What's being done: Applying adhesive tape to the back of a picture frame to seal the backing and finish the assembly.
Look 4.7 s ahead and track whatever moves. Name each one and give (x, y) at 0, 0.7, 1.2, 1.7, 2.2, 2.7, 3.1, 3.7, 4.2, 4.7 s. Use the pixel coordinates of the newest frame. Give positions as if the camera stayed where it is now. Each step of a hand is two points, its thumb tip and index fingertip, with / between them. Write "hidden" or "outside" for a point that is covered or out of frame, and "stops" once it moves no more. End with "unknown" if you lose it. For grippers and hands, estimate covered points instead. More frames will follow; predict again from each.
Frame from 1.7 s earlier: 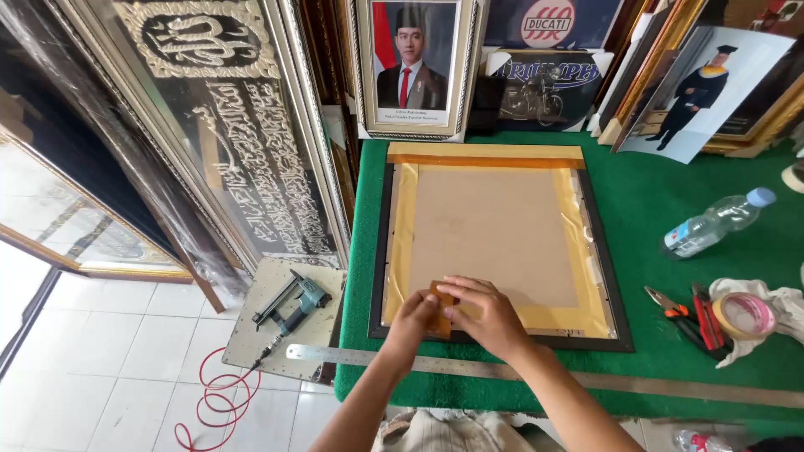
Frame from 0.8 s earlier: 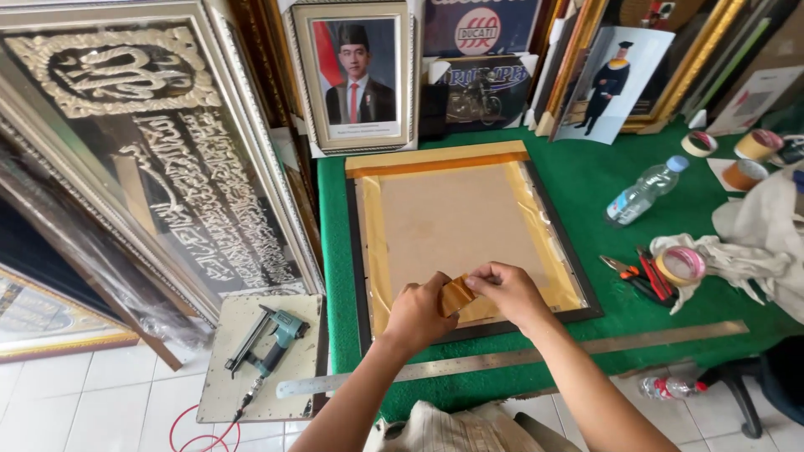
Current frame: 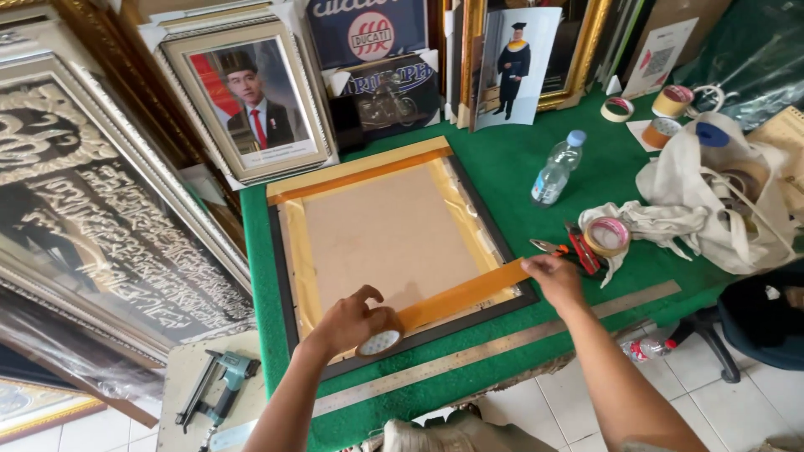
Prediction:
brown packing tape roll: (378, 336) (396, 331) stops
yellow tape roll with pink core: (605, 236) (605, 236) (605, 236) (605, 236) (605, 236) (617, 231) (597, 198) stops
white cloth rag: (653, 226) (653, 226) (653, 226) (653, 226) (653, 226) (669, 226) (680, 270) (609, 283) (609, 288) (575, 307)
left hand: (386, 319)/(381, 304) (419, 318)/(402, 299) (419, 317)/(403, 299) (412, 312)/(404, 299) stops
right hand: (522, 265)/(524, 263) (523, 281)/(535, 265) (521, 282)/(536, 265) (519, 270)/(537, 258) (615, 259)/(622, 253) (676, 218)/(664, 231) (572, 231)/(587, 228) (526, 290)/(511, 281) (528, 294)/(514, 281) (470, 329)/(478, 307)

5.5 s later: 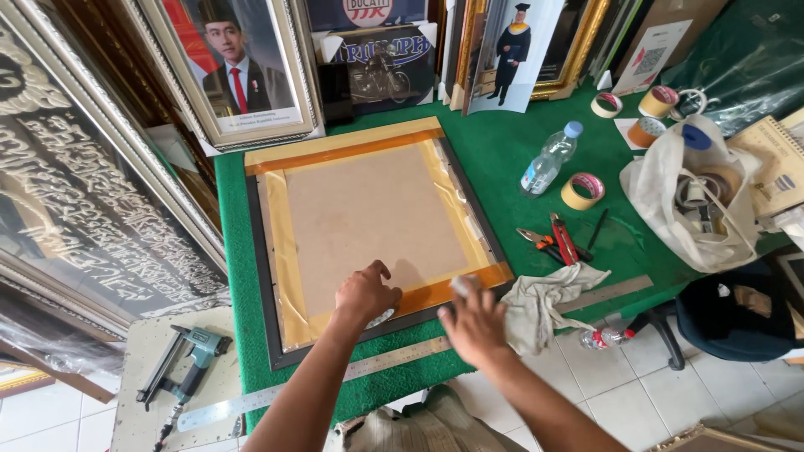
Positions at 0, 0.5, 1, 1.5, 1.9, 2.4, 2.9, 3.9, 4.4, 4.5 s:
brown packing tape roll: (381, 315) (387, 312) (236, 357) (245, 360) (249, 357) (244, 360) stops
white cloth rag: (543, 301) (541, 302) (542, 308) (535, 310) (507, 323) (422, 338) (385, 358) (383, 353) (377, 355) (375, 355)
left hand: (397, 293)/(387, 282) (411, 301)/(403, 282) (230, 352)/(230, 332) (263, 343)/(250, 317) (260, 335)/(254, 317) (254, 337)/(249, 321) (251, 336)/(247, 320) (248, 338)/(241, 319) (251, 346)/(245, 322) (252, 345)/(244, 322)
right hand: (442, 310)/(456, 294) (463, 316)/(464, 286) (472, 315)/(473, 287) (472, 312)/(475, 284) (423, 320)/(431, 297) (361, 343)/(365, 315) (291, 372)/(293, 348) (291, 360)/(287, 347) (292, 364)/(281, 357) (291, 367)/(280, 358)

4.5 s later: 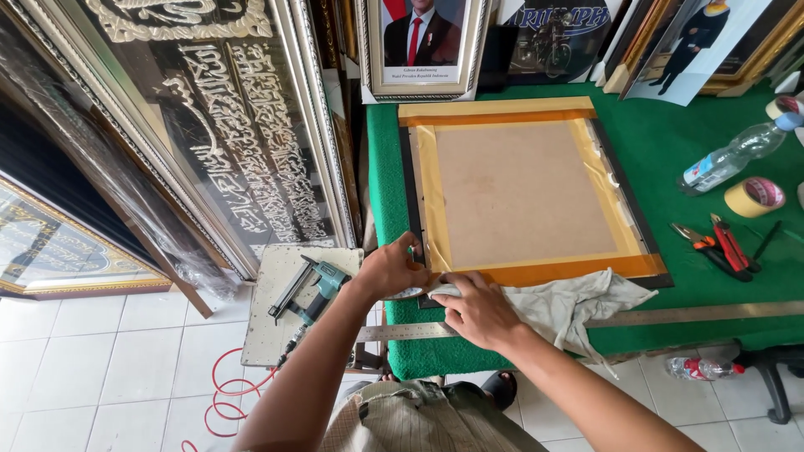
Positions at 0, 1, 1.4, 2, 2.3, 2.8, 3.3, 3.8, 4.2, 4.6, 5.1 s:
brown packing tape roll: (407, 290) (402, 290) (406, 292) (392, 282) (392, 282) (392, 282) (392, 282) (392, 282) (397, 279) stops
white cloth rag: (569, 309) (558, 312) (581, 305) (598, 302) (667, 302) (694, 311) stops
red utility knife: (729, 244) (729, 244) (729, 244) (729, 244) (729, 244) (729, 244) (727, 232) (631, 230) (473, 295) (435, 308) (432, 319)
left hand: (431, 279)/(417, 257) (429, 276)/(415, 258) (420, 272)/(413, 262) (513, 303)/(512, 271) (536, 315)/(528, 278) (645, 311)/(643, 267) (683, 304)/(664, 268) (555, 305)/(554, 284) (437, 279)/(394, 259) (418, 284)/(386, 267) (417, 283)/(388, 267)
right hand: (451, 309)/(436, 299) (446, 315)/(428, 304) (493, 305)/(482, 283) (517, 293)/(523, 289) (617, 266)/(619, 285) (674, 287)/(656, 262) (727, 234)/(745, 229) (638, 201)/(623, 221) (463, 285)/(460, 297) (422, 299)/(427, 317) (424, 319)/(430, 343)

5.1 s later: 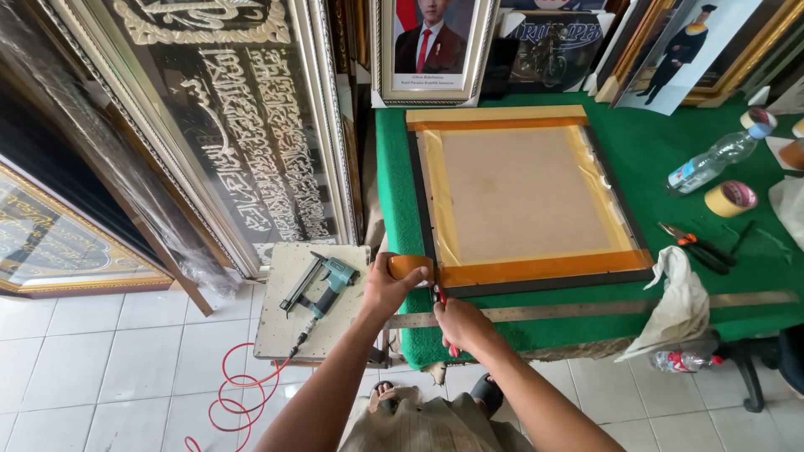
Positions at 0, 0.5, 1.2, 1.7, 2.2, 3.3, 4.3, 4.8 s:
brown packing tape roll: (408, 267) (409, 285) (509, 244) (519, 210) (523, 215) stops
yellow tape roll with pink core: (730, 198) (730, 198) (730, 198) (730, 198) (730, 198) (516, 254) (525, 287) (517, 289)
white cloth rag: (673, 305) (673, 305) (665, 286) (582, 166) (562, 182) stops
red utility knife: (442, 308) (475, 291) (687, 286) (621, 183) (589, 201) stops
left hand: (429, 273)/(400, 259) (422, 305)/(392, 289) (540, 267)/(521, 258) (553, 226)/(537, 217) (597, 230)/(583, 197) (553, 274)/(536, 254) (580, 274)/(553, 252) (565, 279)/(532, 251)
right hand: (435, 307)/(441, 330) (470, 287)/(469, 299) (674, 300)/(685, 293) (603, 180)/(612, 177) (705, 183)/(702, 181) (562, 244)/(553, 232) (656, 268)/(664, 256) (658, 270)/(664, 256)

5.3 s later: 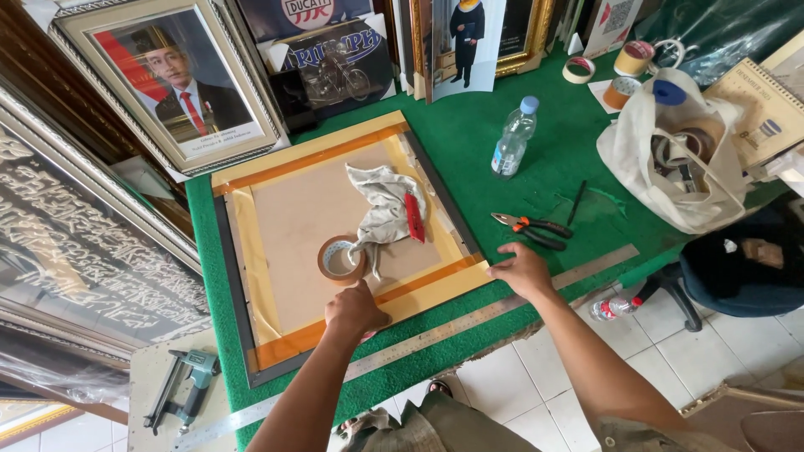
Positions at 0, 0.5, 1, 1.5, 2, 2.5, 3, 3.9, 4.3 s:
yellow tape roll with pink core: (369, 333) (372, 332) (372, 330) (286, 363) (189, 411) (199, 408) (164, 420) (206, 406) (205, 407)
left hand: (389, 322)/(358, 286) (387, 322)/(359, 286) (386, 321)/(358, 289) (314, 343)/(293, 327) (216, 393)/(190, 384) (225, 390)/(198, 379) (187, 399)/(160, 392) (225, 387)/(204, 377) (226, 389)/(206, 376)

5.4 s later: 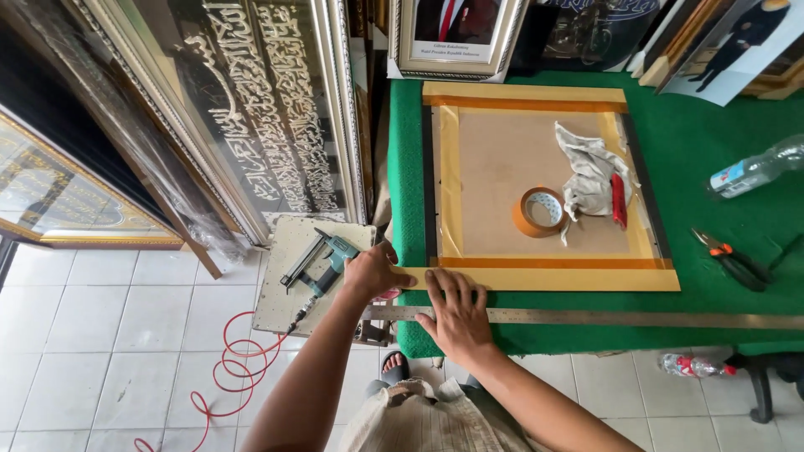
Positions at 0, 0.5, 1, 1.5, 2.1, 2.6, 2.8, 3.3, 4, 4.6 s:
yellow tape roll with pink core: (388, 289) (388, 284) (379, 282) (379, 282) (405, 281) (373, 290) (366, 284) (382, 285) (373, 270) (383, 272)
red utility knife: (618, 201) (618, 201) (618, 201) (618, 201) (591, 233) (437, 293) (431, 296) (432, 291) (431, 320) (465, 266)
left hand: (414, 284)/(397, 265) (413, 286)/(394, 265) (546, 344)/(548, 294) (616, 330)/(623, 276) (432, 281)/(417, 256) (387, 288)/(376, 280) (375, 280)/(372, 278) (396, 277)/(397, 261) (405, 271)/(432, 258) (394, 269)/(394, 229)
right hand: (417, 313)/(429, 273) (453, 313)/(469, 278) (639, 298)/(661, 276) (632, 212)/(641, 203) (579, 225)/(577, 233) (427, 304)/(434, 310) (421, 307)/(435, 307) (426, 303)/(437, 303) (428, 332)/(437, 335) (461, 281)/(466, 279)

